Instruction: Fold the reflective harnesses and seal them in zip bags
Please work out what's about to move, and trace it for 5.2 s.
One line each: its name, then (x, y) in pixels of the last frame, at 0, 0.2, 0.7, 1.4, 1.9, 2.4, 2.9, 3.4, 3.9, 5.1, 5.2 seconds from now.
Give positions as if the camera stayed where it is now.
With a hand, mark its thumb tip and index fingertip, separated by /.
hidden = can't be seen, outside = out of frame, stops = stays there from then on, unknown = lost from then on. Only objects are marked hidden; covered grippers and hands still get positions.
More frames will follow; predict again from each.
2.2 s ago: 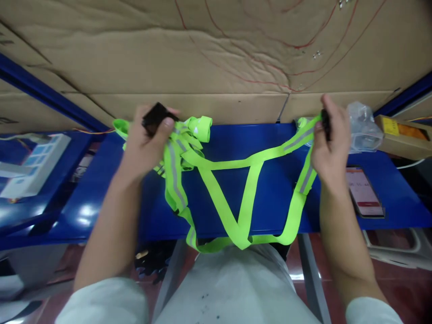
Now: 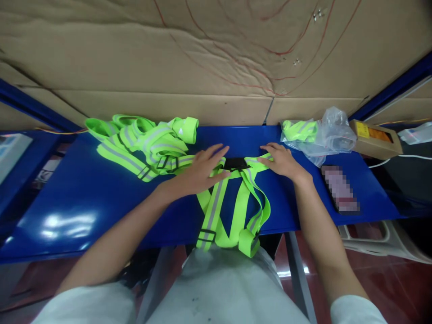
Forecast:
neon green reflective harness: (235, 193) (231, 193) (228, 193) (229, 187) (231, 176) (235, 159) (238, 158) (246, 172) (240, 174) (241, 166) (241, 165)
left hand: (228, 172)/(228, 148) (193, 156)/(188, 145) (180, 166)/(168, 162) (145, 158)/(122, 162) unknown
right hand: (259, 159)/(260, 147) (261, 156)/(268, 146) (267, 157)/(271, 157) (292, 144)/(294, 129) unknown

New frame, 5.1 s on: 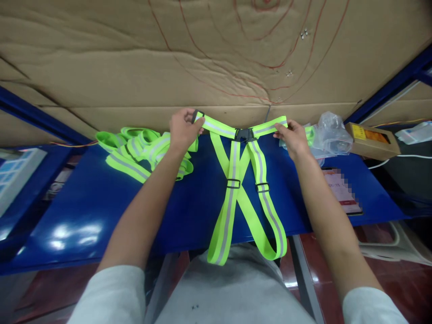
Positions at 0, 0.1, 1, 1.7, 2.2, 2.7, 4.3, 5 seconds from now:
neon green reflective harness: (242, 171) (242, 170) (243, 187) (243, 185) (243, 183) (240, 183) (274, 162) (255, 172)
left hand: (203, 120)/(199, 116) (205, 118)/(201, 113) (240, 165)/(243, 164) (227, 146)/(230, 140) (231, 136)/(237, 135) (245, 145)/(247, 141) unknown
right hand: (273, 124)/(278, 123) (272, 122)/(277, 119) (256, 162)/(248, 155) (261, 145)/(258, 140) (263, 141)/(260, 132) (278, 138)/(272, 130) (342, 126)/(257, 74) (249, 148)/(231, 140)

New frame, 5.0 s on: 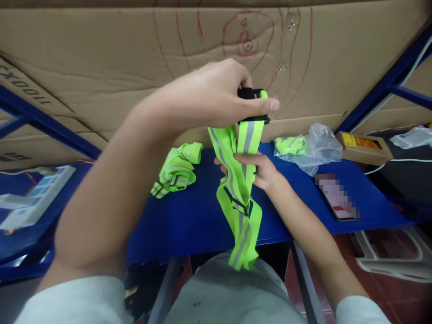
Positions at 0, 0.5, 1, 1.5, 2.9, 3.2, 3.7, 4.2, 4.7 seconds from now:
neon green reflective harness: (240, 176) (238, 181) (225, 185) (234, 191) (235, 192) (236, 194) (238, 193) (241, 195) (239, 196)
left hand: (273, 105)/(243, 108) (238, 133)/(234, 130) (209, 125)/(206, 128) (197, 150)/(191, 153) (171, 208)/(163, 205) (171, 210)/(152, 202) (175, 212)/(171, 197) (189, 208)/(188, 194) (192, 209)/(174, 199)
right hand: (233, 157)/(221, 151) (242, 176)/(217, 178) (243, 227)/(220, 223) (269, 223)/(255, 212) (179, 227)/(178, 203) (183, 221)/(181, 203) (188, 216)/(184, 202) (194, 217)/(195, 196) (201, 219)/(194, 203)

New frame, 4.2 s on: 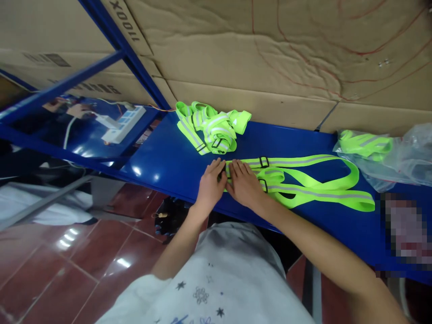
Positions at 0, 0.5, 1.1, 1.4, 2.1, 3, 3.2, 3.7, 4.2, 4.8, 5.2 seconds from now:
neon green reflective harness: (277, 180) (275, 180) (279, 186) (284, 187) (279, 187) (276, 192) (268, 189) (268, 189) (260, 187) (240, 178) (233, 181)
left hand: (224, 173)/(225, 160) (225, 174)/(212, 160) (222, 171)/(227, 152) (224, 171)/(223, 152) (223, 172)/(232, 154) (236, 174)/(229, 158) (230, 172)/(227, 156) (241, 180)/(246, 164) (243, 181)/(234, 166) (222, 168)/(219, 165) (215, 169)/(213, 164)
right hand: (226, 182)/(230, 164) (232, 186)/(229, 170) (238, 180)/(235, 171) (238, 177)/(240, 166) (237, 183)/(234, 171) (245, 179)/(243, 172) (250, 177)/(242, 172) (250, 171)/(246, 163) (255, 176)/(253, 172) (256, 175)/(253, 172) (269, 184)/(272, 188)

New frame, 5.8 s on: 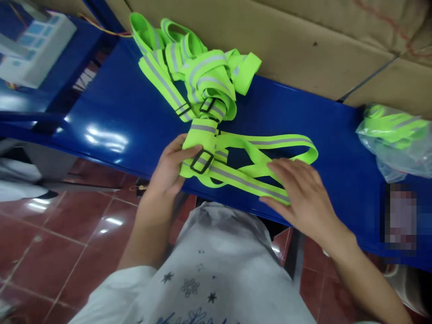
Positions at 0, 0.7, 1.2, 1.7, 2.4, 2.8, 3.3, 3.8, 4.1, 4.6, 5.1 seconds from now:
neon green reflective harness: (229, 162) (225, 160) (226, 157) (223, 159) (224, 158) (228, 158) (225, 159) (220, 158) (225, 160) (236, 163) (245, 165)
left hand: (204, 147)/(201, 138) (198, 149)/(196, 136) (200, 143)/(196, 136) (201, 146)/(184, 126) (202, 149)/(188, 127) (203, 148)/(188, 128) (203, 149)/(192, 127) (197, 145)/(192, 127) (199, 146)/(192, 127) (210, 156)/(206, 126) (241, 172)/(246, 148)
right hand: (267, 190)/(265, 168) (266, 171)/(268, 156) (279, 170)/(280, 166) (263, 200)/(272, 186) (268, 177)/(272, 149) (275, 174)/(269, 166) (257, 177)/(249, 155) (218, 186)/(219, 145) (209, 176)/(214, 142) (217, 179)/(219, 148) (242, 179)/(248, 152)

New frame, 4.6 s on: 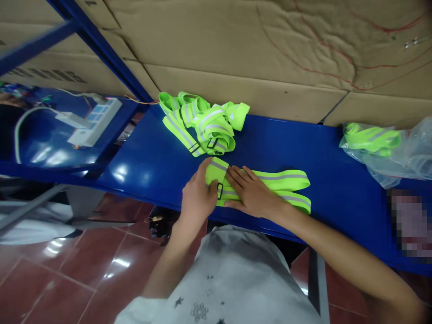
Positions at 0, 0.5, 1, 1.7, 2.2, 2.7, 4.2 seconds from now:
neon green reflective harness: (240, 185) (248, 186) (252, 186) (247, 176) (252, 173) (258, 172) (267, 184)
left hand: (217, 182)/(213, 158) (245, 193)/(247, 171) (241, 184)/(227, 166) (240, 171)/(243, 156) (260, 180)/(259, 168) (259, 178)/(261, 170) (265, 192)/(260, 168)
right hand: (225, 201)/(225, 174) (247, 199)/(249, 174) (250, 201)/(250, 175) (260, 193)/(254, 176) (263, 186)/(260, 172) (259, 184)/(256, 168) (275, 180)/(277, 174)

